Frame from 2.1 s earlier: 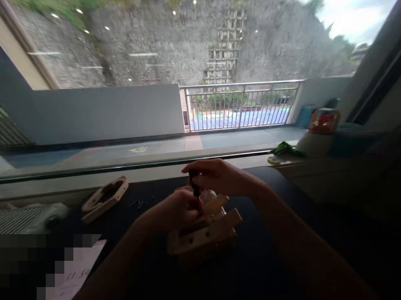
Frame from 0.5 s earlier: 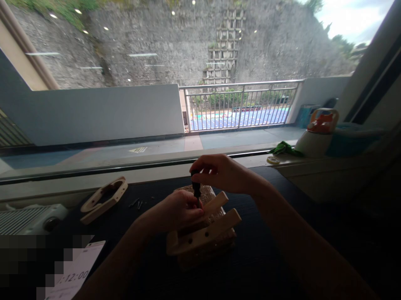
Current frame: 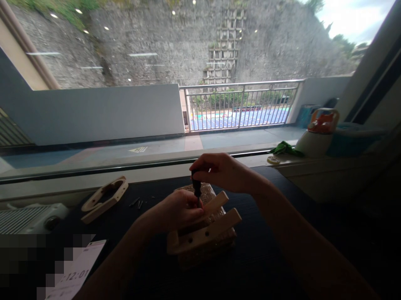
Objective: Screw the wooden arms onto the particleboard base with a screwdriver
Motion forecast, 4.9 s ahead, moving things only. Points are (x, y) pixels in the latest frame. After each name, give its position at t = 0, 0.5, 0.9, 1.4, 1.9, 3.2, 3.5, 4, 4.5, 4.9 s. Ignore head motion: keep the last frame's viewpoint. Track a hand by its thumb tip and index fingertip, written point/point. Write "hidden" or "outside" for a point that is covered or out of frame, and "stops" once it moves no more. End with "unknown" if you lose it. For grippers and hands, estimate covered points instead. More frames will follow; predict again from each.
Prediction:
left hand: (205, 212)/(204, 219) (208, 202)/(202, 204) (207, 201)/(199, 208) (207, 202)/(204, 210) (206, 198)/(202, 192) (206, 193)/(203, 190) (205, 192)/(203, 190) (205, 192)/(202, 195) (204, 192)/(204, 193) (203, 191)/(207, 187)

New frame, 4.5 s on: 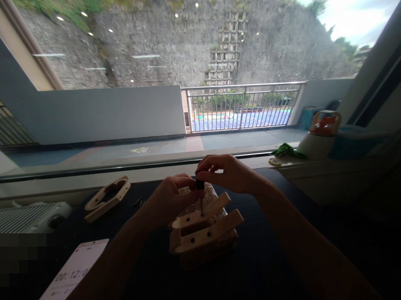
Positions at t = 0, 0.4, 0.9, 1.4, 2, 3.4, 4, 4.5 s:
right hand: (199, 177)/(197, 176) (201, 176)/(191, 175) (200, 177)/(194, 175) (201, 176)/(195, 175) (203, 176)/(193, 175) (202, 178)/(193, 175) (204, 180)/(192, 174) (203, 184)/(194, 177)

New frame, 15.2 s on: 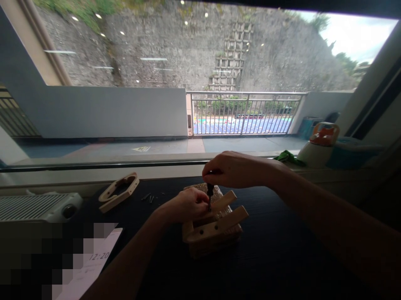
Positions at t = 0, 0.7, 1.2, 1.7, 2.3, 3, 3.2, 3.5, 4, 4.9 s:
right hand: (210, 177)/(209, 184) (210, 172)/(206, 176) (210, 175)/(204, 175) (208, 181)/(206, 185) (207, 179)/(201, 178) (206, 183)/(205, 183) (207, 181)/(206, 184) (206, 179)/(209, 182) stops

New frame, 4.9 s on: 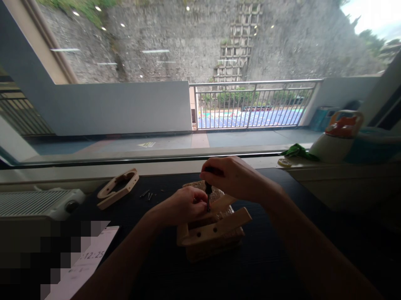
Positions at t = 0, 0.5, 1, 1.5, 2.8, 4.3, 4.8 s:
right hand: (204, 175)/(205, 179) (203, 175)/(202, 179) (203, 179)/(200, 184) (205, 175)/(197, 172) (206, 173)/(205, 179) (203, 177)/(203, 179) (207, 174)/(199, 176)

